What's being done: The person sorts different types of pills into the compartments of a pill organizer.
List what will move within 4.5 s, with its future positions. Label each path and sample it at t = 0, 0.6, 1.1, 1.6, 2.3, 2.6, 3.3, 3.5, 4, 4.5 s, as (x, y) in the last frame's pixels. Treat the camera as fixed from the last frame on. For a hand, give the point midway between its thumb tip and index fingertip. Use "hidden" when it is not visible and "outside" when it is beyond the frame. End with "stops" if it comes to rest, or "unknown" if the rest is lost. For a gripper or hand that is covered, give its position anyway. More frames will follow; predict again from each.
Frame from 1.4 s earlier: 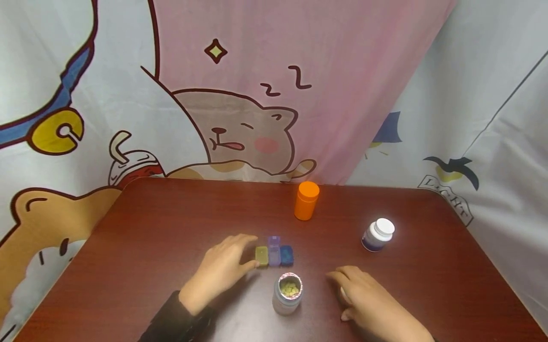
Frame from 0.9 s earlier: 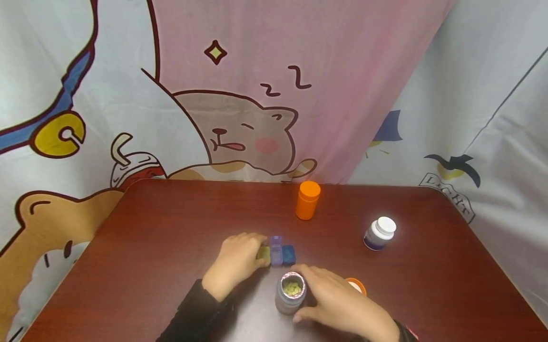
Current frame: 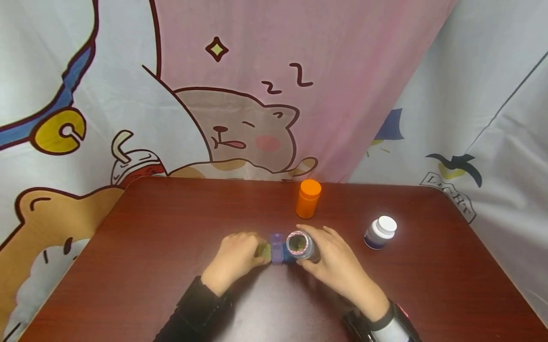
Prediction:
gray pill bottle with label: (301, 246) (294, 244) (294, 243) (293, 246) (293, 246) (291, 247) (289, 248) (288, 248) (291, 246) (292, 252)

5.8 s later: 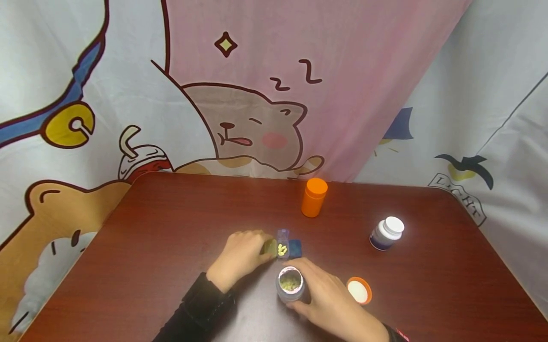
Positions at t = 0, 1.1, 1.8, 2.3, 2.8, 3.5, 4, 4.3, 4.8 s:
gray bottle cap with orange inner rim: (359, 291) hidden (358, 289) (356, 288) (353, 283) (334, 266) (302, 278) stops
left hand: (271, 252) (281, 287) (299, 291) (300, 292) (301, 292) (301, 293) (302, 291) (302, 291) (304, 294)
right hand: (285, 289) (305, 285) (364, 293) (354, 299) (357, 291) (331, 271) (299, 283) stops

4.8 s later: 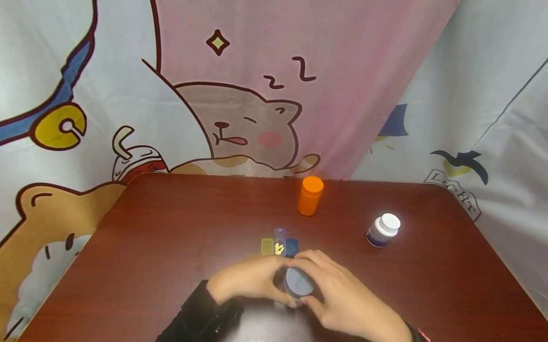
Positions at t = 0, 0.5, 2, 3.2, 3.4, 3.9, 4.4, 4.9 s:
right hand: (292, 283) (293, 284) (292, 285) (294, 287) (290, 288) (287, 285) (301, 280) (308, 272)

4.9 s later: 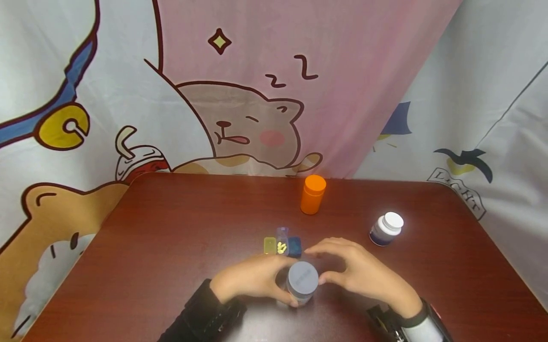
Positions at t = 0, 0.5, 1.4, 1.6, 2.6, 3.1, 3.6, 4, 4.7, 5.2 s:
gray pill bottle with label: (300, 289) (300, 289) (298, 289) (298, 288) (300, 290) (300, 290) (298, 288) (297, 288) (304, 278) (339, 241)
gray bottle cap with orange inner rim: (302, 277) (303, 278) (301, 279) (301, 278) (303, 278) (303, 279) (301, 279) (301, 279) (309, 268) (344, 228)
left hand: (301, 293) (301, 292) (305, 288) (305, 288) (302, 291) (303, 291) (304, 291) (305, 292) (304, 286) (300, 279)
right hand: (310, 271) (305, 283) (291, 287) (292, 287) (310, 272) (298, 287) (290, 283) (288, 283) (301, 271) (337, 228)

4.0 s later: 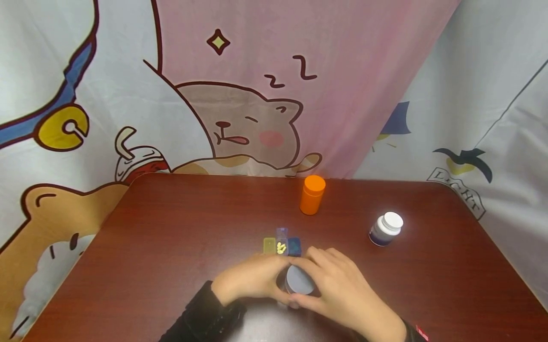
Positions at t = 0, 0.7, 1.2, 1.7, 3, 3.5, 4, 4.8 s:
gray pill bottle with label: (296, 288) (304, 278) (338, 241) (344, 213) (341, 217) (348, 212) stops
gray bottle cap with orange inner rim: (300, 279) (308, 268) (343, 228) (350, 199) (348, 199) (355, 198) stops
left hand: (305, 292) (303, 286) (299, 280) (300, 279) (275, 248) (266, 247) (268, 251) (269, 251)
right hand: (287, 284) (300, 271) (336, 228) (347, 200) (338, 203) (289, 235) (278, 250) (276, 265)

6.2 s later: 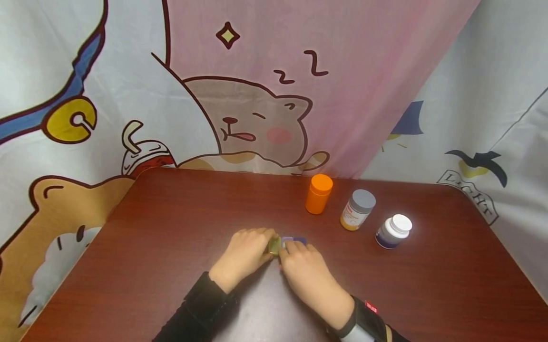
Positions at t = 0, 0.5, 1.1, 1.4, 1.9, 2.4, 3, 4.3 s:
three-color pill organizer: (286, 243) (274, 244) (302, 248) (303, 247) (304, 246) (303, 245) (275, 247) (288, 249)
right hand: (280, 261) (281, 253) (273, 258) (272, 256) (273, 256) (273, 257) (279, 247) (300, 195)

